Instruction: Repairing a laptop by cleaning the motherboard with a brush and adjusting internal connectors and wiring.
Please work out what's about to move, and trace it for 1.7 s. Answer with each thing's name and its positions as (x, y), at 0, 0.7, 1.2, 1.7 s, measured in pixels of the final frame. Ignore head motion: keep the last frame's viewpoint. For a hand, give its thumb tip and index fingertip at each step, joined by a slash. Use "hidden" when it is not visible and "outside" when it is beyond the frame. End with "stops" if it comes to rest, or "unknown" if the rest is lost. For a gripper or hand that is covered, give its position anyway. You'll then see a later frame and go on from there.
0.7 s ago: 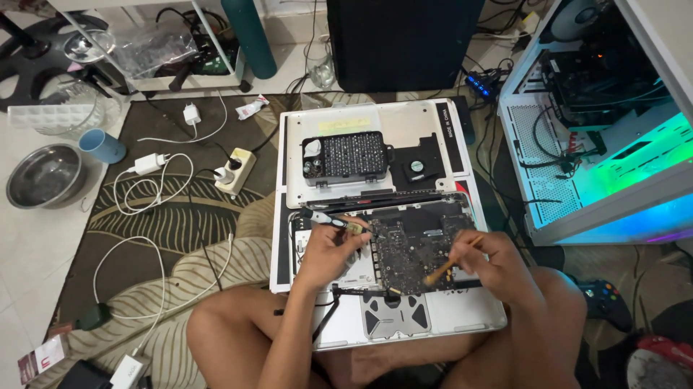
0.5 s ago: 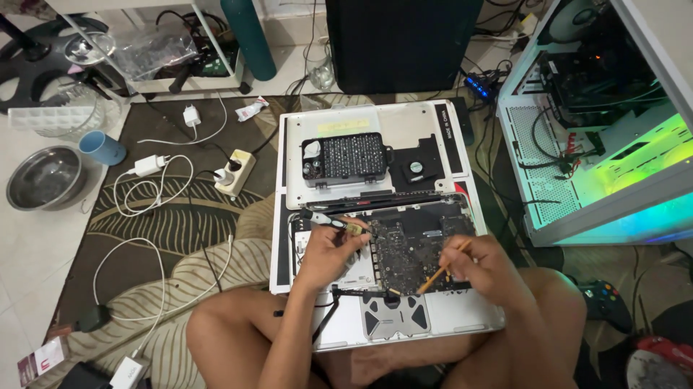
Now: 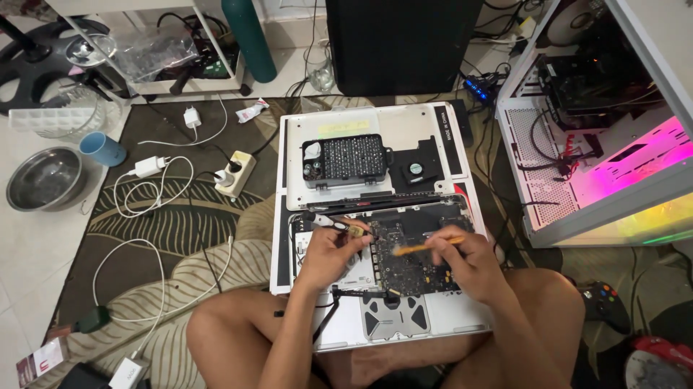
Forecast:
small wooden-handled brush: (430, 245) (442, 236) (462, 232) (465, 237)
right hand: (439, 240)/(427, 247) (452, 230)/(439, 241) (470, 230)/(461, 243) (471, 231)/(469, 254)

